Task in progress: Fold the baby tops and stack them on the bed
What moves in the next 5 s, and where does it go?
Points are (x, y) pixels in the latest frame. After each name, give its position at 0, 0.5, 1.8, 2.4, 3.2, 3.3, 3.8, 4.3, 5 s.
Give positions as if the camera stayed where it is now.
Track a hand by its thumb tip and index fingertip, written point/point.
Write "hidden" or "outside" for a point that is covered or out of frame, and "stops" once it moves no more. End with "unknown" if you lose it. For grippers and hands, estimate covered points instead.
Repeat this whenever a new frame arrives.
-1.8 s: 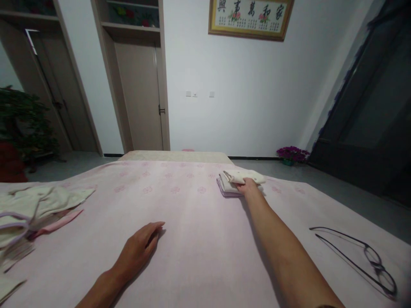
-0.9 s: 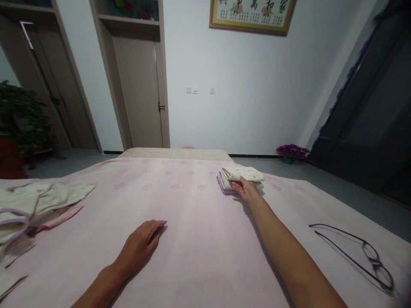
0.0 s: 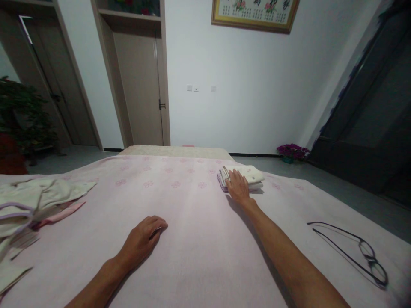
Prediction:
cream baby top with purple collar: (24, 200) (24, 200) (4, 209) (117, 235) (143, 237) (145, 240) (149, 234) (173, 233) (181, 235)
left hand: (160, 229)/(167, 228) (155, 225)/(161, 222) (15, 221)/(11, 216) (161, 227)/(167, 225) (150, 215)/(155, 211) (157, 217)/(163, 212) (167, 234)/(171, 236) (173, 263)/(179, 241) (166, 276)/(176, 237)
right hand: (227, 181)/(228, 172) (205, 217)/(204, 206) (208, 215)/(205, 207) (209, 214)/(206, 207) (208, 215)/(203, 207) (206, 214)/(201, 206) (192, 228)/(186, 222) (222, 210)/(218, 199) (230, 200)/(229, 202)

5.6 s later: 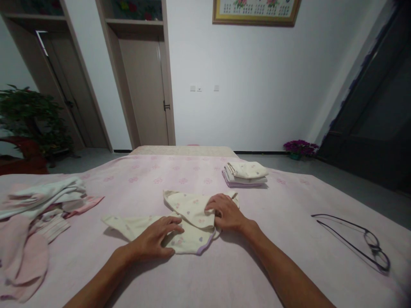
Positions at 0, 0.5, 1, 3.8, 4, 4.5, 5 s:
cream baby top with purple collar: (190, 224) (192, 223) (190, 222) (194, 233) stops
left hand: (167, 251)/(183, 233) (167, 253)/(183, 232) (155, 246)/(175, 237) (186, 201)/(188, 195) (186, 201)/(184, 192) stops
right hand: (218, 215)/(209, 211) (231, 190)/(232, 182) (228, 206)/(219, 194) (223, 188)/(227, 192) (232, 194)/(233, 196) unknown

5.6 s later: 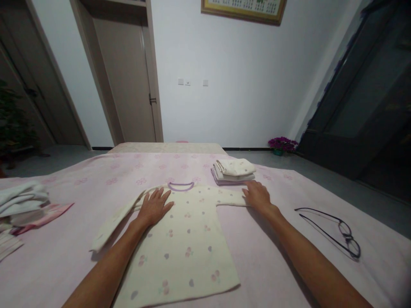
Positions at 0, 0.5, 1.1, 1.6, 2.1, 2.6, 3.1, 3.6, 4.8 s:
left hand: (171, 203)/(170, 192) (171, 203)/(169, 193) (147, 211)/(151, 200) (91, 210)/(84, 217) unknown
right hand: (244, 190)/(243, 185) (224, 200)/(227, 192) (245, 198)/(249, 191) (246, 198)/(248, 192) (245, 198)/(247, 192) (246, 198)/(247, 192) (246, 199)/(247, 192) (258, 195)/(262, 192) (236, 198)/(239, 190)

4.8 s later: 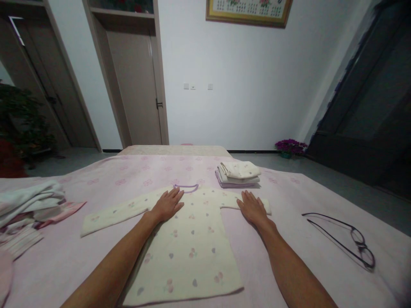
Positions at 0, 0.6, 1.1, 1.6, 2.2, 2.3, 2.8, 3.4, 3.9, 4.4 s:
left hand: (182, 203)/(183, 192) (180, 202)/(177, 190) (154, 199)/(160, 194) unknown
right hand: (240, 201)/(244, 193) (197, 196)/(200, 187) (200, 193)/(205, 184) (158, 233)/(161, 213) (167, 281)/(158, 266) (199, 244)/(193, 231) (228, 224)/(224, 217) (239, 224)/(228, 212) (234, 219)/(230, 208) (228, 219)/(228, 217)

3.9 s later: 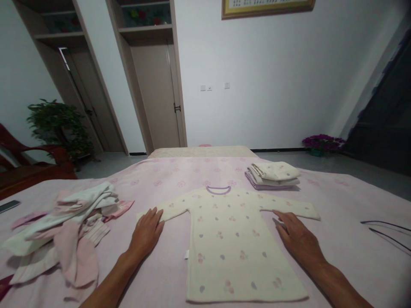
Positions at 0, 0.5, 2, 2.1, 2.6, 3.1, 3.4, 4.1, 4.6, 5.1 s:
left hand: (161, 222)/(161, 212) (160, 223)/(161, 212) (159, 223)/(161, 213) (160, 223)/(161, 213) (159, 223)/(163, 215) (158, 215)/(160, 210) (160, 217)/(162, 212) (151, 221)/(156, 210) (152, 219)/(155, 210) (158, 215)/(154, 211)
right hand: (281, 225)/(274, 213) (275, 224)/(273, 222) (285, 231)/(273, 222) (285, 231)/(273, 222) (277, 231)/(267, 228) stops

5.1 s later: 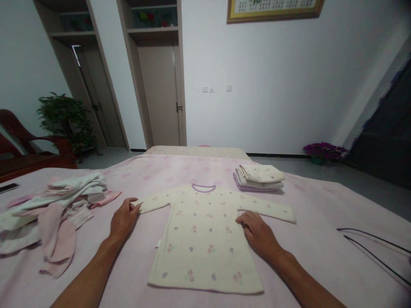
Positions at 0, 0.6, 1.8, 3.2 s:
left hand: (139, 205)/(137, 201) (135, 206)/(138, 207) (185, 211)/(182, 199) (150, 205)/(151, 200)
right hand: (249, 228)/(239, 225) (250, 228)/(239, 225) (214, 195)/(217, 188) (216, 210)/(219, 199)

